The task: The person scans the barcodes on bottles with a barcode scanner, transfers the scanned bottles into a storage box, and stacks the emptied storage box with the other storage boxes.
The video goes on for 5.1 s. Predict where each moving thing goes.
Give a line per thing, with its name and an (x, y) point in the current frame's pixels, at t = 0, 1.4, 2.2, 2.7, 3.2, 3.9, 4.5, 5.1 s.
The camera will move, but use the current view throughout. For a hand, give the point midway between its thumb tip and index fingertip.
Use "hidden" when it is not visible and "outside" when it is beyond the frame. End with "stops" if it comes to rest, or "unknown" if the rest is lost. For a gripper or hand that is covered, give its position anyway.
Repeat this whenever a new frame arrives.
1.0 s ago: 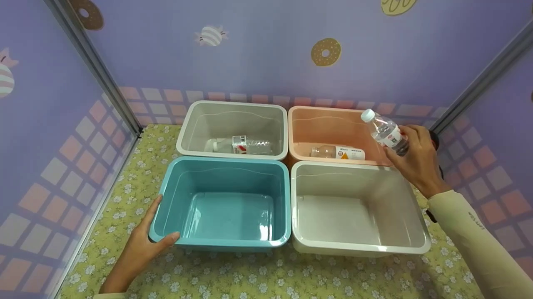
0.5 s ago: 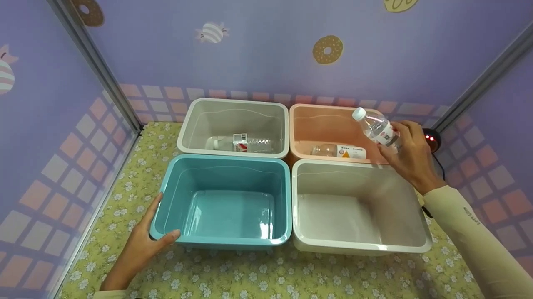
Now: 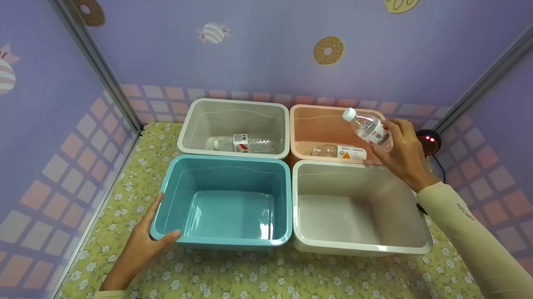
clear plastic water bottle with white cap: (375, 134) (346, 132) (328, 132) (316, 132) (304, 132) (286, 136) (276, 136) (263, 135)
right hand: (374, 132) (344, 130) (325, 129) (313, 130) (301, 130) (285, 136) (273, 135) (260, 132)

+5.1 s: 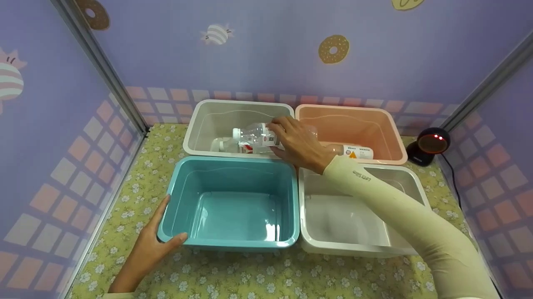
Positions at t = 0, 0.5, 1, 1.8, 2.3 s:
clear plastic water bottle with white cap: (269, 135) (260, 135) (251, 137) (243, 141) (246, 140)
right hand: (265, 133) (256, 132) (247, 134) (238, 137) (240, 136)

